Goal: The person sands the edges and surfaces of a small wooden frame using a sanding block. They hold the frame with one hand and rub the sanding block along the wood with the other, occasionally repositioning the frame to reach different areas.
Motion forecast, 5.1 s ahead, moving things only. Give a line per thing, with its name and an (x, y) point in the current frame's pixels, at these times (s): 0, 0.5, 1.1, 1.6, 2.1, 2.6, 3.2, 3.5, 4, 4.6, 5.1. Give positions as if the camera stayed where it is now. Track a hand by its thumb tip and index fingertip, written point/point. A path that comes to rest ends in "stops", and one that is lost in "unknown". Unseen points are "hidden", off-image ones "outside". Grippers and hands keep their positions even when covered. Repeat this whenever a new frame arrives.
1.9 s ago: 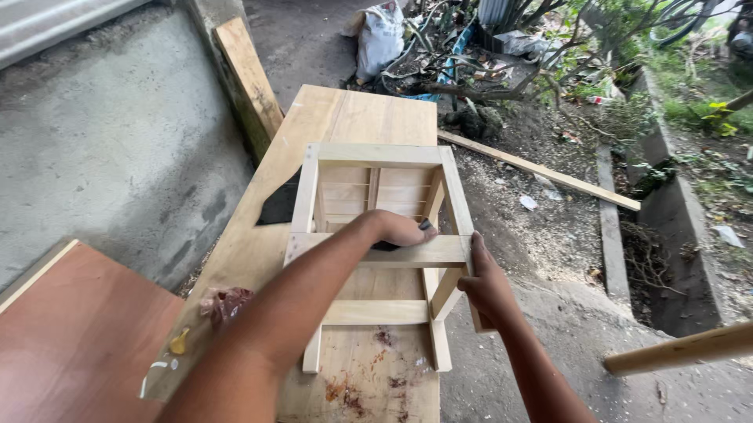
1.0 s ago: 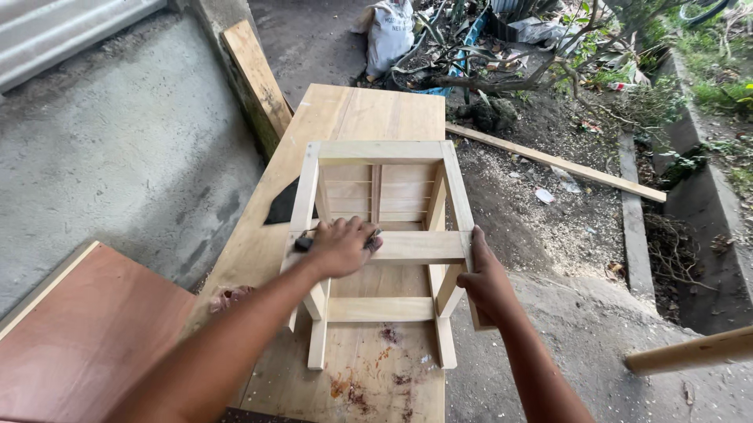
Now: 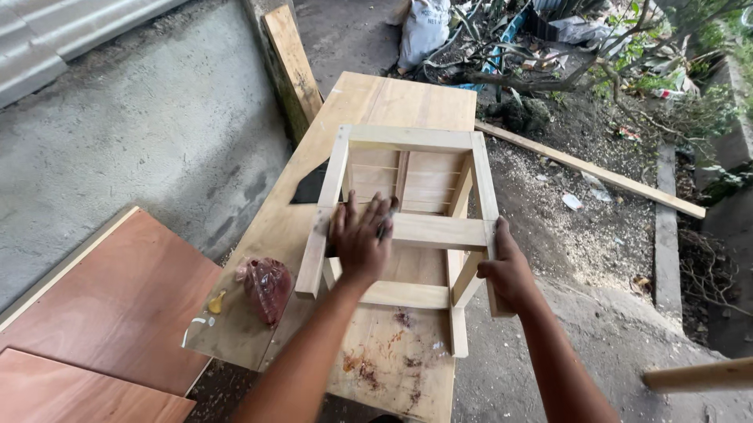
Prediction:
small wooden stool frame: (402, 226) (400, 226) (393, 227) (390, 227) (385, 226) (384, 224) (383, 221) (381, 219) (382, 218) (385, 216) (386, 212)
sanding block with yellow sandpaper: (353, 230) (355, 232) (392, 255) (361, 260) (338, 260) (313, 263) (364, 244) (405, 242) (394, 242) (348, 239) (373, 234)
left hand: (388, 214)/(385, 192) (385, 226)/(384, 204) (429, 260)/(442, 236) (394, 257)/(403, 231) (381, 257)/(380, 232) (315, 261)/(313, 258) (334, 224)/(346, 211) (350, 226)/(359, 218) (349, 228)/(362, 215) (318, 235)/(335, 220) (336, 225)/(351, 215)
right hand: (481, 270)/(506, 215) (476, 277)/(503, 220) (471, 280)/(492, 224) (463, 282)/(482, 228) (455, 277)/(473, 226) (447, 272)/(470, 222) (448, 263)/(470, 215) (449, 261)/(475, 211) stops

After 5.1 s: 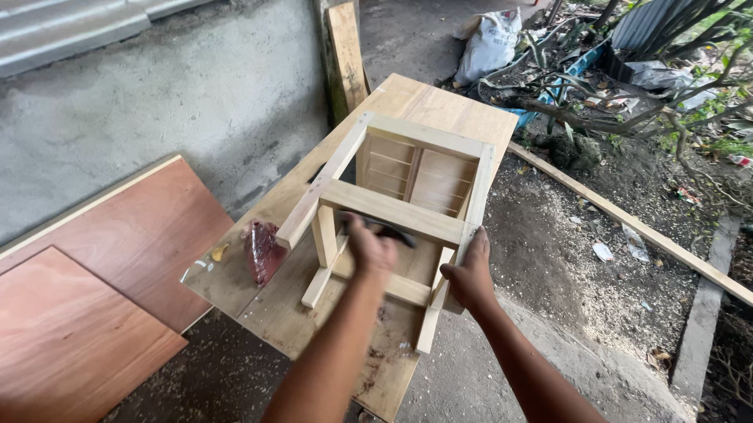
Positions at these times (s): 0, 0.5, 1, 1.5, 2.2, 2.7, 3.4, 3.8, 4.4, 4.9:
sanding block with yellow sandpaper: (380, 229) (394, 234) (423, 243) (428, 246) (313, 228) (299, 218) (326, 249) (333, 248) (303, 194) (302, 209)
left hand: (348, 212)/(365, 206) (365, 216)/(382, 210) (389, 229)/(408, 222) (394, 230)/(417, 228) (350, 221)/(342, 191) (345, 219)/(330, 193) (355, 223)/(344, 206) (363, 219)/(344, 199) (337, 195)/(338, 158) (340, 215)/(327, 189)
right hand: (445, 268)/(487, 229) (449, 268)/(487, 227) (450, 268)/(490, 228) (446, 267)/(490, 230) (397, 242)/(423, 213) (407, 239)/(425, 220) stops

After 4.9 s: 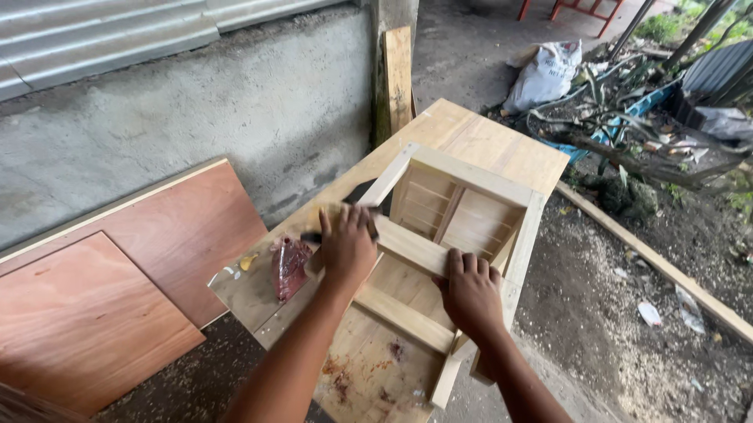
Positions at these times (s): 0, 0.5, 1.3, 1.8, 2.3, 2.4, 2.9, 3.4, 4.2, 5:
sanding block with yellow sandpaper: (334, 227) (343, 247) (347, 246) (352, 241) (347, 221) (354, 226) (405, 257) (399, 250) (404, 257) (409, 255)
left hand: (371, 238)/(362, 210) (378, 248)/(366, 216) (382, 247)/(373, 217) (387, 250)/(380, 221) (390, 238)/(382, 220) (396, 243)/(384, 226) (429, 261)/(419, 238) (418, 247)/(407, 230) (431, 256)/(418, 233) (434, 267)/(434, 258)
right hand: (434, 274)/(456, 251) (434, 276)/(455, 251) (434, 278)/(455, 252) (433, 277)/(454, 252) (433, 276)/(455, 250) (433, 276)/(455, 251) (441, 278)/(455, 252) (435, 274)/(454, 251) (441, 269)/(452, 243) (459, 294)/(487, 261)

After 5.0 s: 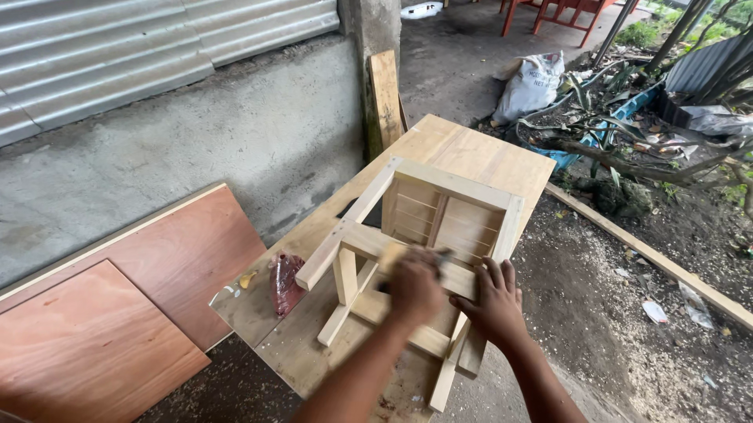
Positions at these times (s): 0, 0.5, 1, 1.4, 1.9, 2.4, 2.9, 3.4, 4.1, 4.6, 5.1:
sanding block with yellow sandpaper: (405, 266) (395, 265) (391, 283) (382, 276) (342, 245) (345, 234) (370, 238) (365, 244) (366, 241) (393, 253) (417, 261)
left hand: (430, 276)/(429, 267) (421, 273)/(415, 253) (406, 269)/(403, 257) (399, 275)/(385, 260) (377, 261)/(365, 252) (374, 216)/(359, 230) (411, 266)/(407, 248) (412, 267)/(408, 240) (417, 265)/(425, 257) (438, 279)/(446, 273) (449, 289)/(458, 279)
right hand: (454, 301)/(481, 267) (449, 301)/(476, 263) (448, 299)/(472, 267) (449, 298)/(472, 268) (448, 296)/(469, 266) (447, 295)/(467, 266) (444, 312)/(500, 270) (454, 322)/(498, 278) (454, 321)/(495, 273) (455, 320)/(502, 275) (461, 328)/(502, 288)

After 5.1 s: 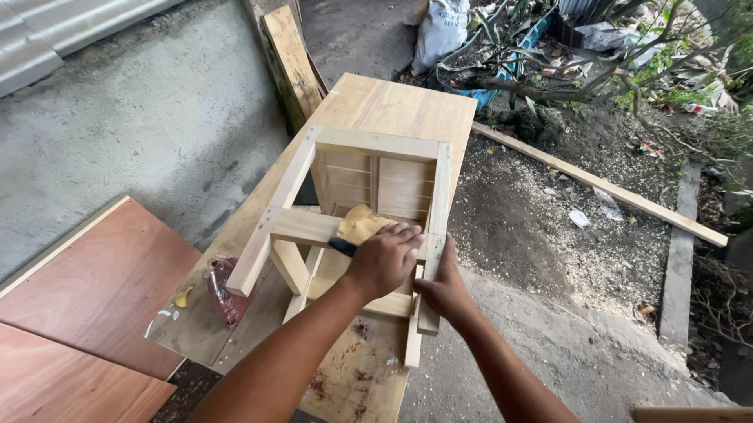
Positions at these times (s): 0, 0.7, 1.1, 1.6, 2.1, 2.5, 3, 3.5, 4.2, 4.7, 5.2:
sanding block with yellow sandpaper: (361, 231) (359, 240) (362, 239) (372, 232) (359, 252) (358, 253) (358, 245) (304, 248) (295, 238) (352, 258) (353, 246)
left hand: (399, 252)/(406, 239) (406, 261)/(412, 260) (418, 250)/(423, 246) (421, 247)/(418, 230) (424, 250)/(427, 235) (420, 249)/(425, 233) (412, 248)/(417, 237) (364, 244)/(363, 232) (360, 246)/(364, 250) (407, 256)/(411, 244) (403, 253)/(407, 236)
right hand: (418, 285)/(449, 236) (410, 280)/(450, 225) (409, 279)/(453, 230) (404, 278)/(448, 232) (398, 275)/(446, 230) (402, 272)/(444, 230) (396, 281)/(445, 232) (408, 278)/(438, 225) (398, 278)/(439, 223) (399, 286)/(441, 233) (402, 281)/(438, 238)

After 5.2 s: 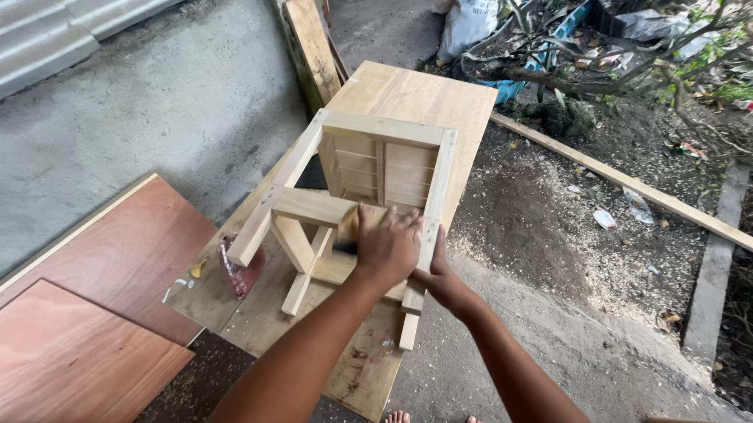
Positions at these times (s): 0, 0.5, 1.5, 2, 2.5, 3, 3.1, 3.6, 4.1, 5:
small wooden stool frame: (355, 211) (356, 214) (355, 215) (357, 214) (365, 216) (367, 214) (366, 214) (356, 213) (358, 214) (354, 230)
sanding block with yellow sandpaper: (360, 230) (355, 233) (265, 219) (260, 225) (309, 243) (356, 248) (343, 238) (294, 221) (362, 231) (409, 212)
left hand: (409, 241)/(414, 224) (392, 228)/(397, 218) (327, 205)/(329, 197) (324, 206)/(319, 191) (359, 227)/(356, 211) (400, 236)/(398, 219) (393, 230)/(392, 216) (340, 203)/(342, 214) (409, 223)/(412, 222) (460, 217)/(459, 192)
right hand: (405, 267)/(445, 228) (407, 267)/(446, 231) (403, 268)/(442, 229) (406, 270)/(445, 231) (412, 269)/(450, 229) (417, 269)/(450, 223) (413, 267)/(451, 227) (408, 271)/(448, 233) (410, 270)/(448, 230) (443, 267)/(439, 254)

